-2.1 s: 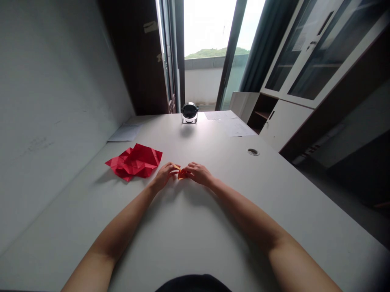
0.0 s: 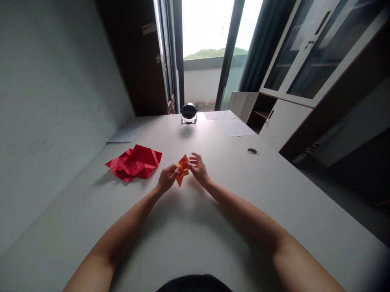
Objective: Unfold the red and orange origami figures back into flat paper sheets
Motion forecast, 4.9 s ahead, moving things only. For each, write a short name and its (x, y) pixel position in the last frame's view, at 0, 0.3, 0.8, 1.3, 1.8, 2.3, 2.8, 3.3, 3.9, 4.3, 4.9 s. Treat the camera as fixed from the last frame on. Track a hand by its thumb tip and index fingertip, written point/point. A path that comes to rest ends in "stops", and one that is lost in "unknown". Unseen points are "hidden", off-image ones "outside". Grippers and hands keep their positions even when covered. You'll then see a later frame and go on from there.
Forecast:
left hand: (179, 169)/(178, 174) (178, 168)/(177, 172) (173, 165)/(172, 166) (180, 169)/(178, 169) (178, 168)/(176, 170) (172, 164)/(172, 167) (172, 164)/(172, 166) (173, 164)/(172, 167) (171, 163)/(171, 166) (163, 161)/(163, 164) (161, 159)/(158, 159)
right hand: (187, 163)/(190, 156) (189, 164)/(189, 162) (189, 163)/(189, 165) (186, 166)/(189, 168) (187, 165)/(189, 165) (186, 169)/(185, 167) (187, 171)/(185, 165) (186, 168)/(186, 167) (192, 163)/(191, 165) (198, 158)/(198, 162) (202, 155)/(202, 159)

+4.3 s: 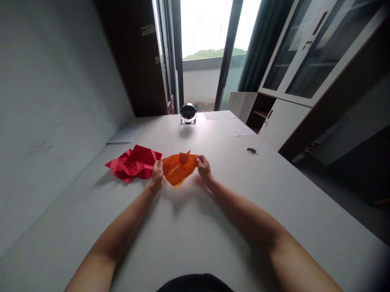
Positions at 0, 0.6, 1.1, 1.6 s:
orange origami paper: (179, 167) (181, 166) (182, 172) (184, 178)
left hand: (162, 161)/(163, 164) (161, 159)/(158, 159) (174, 164)/(173, 162) (180, 167)/(184, 169)

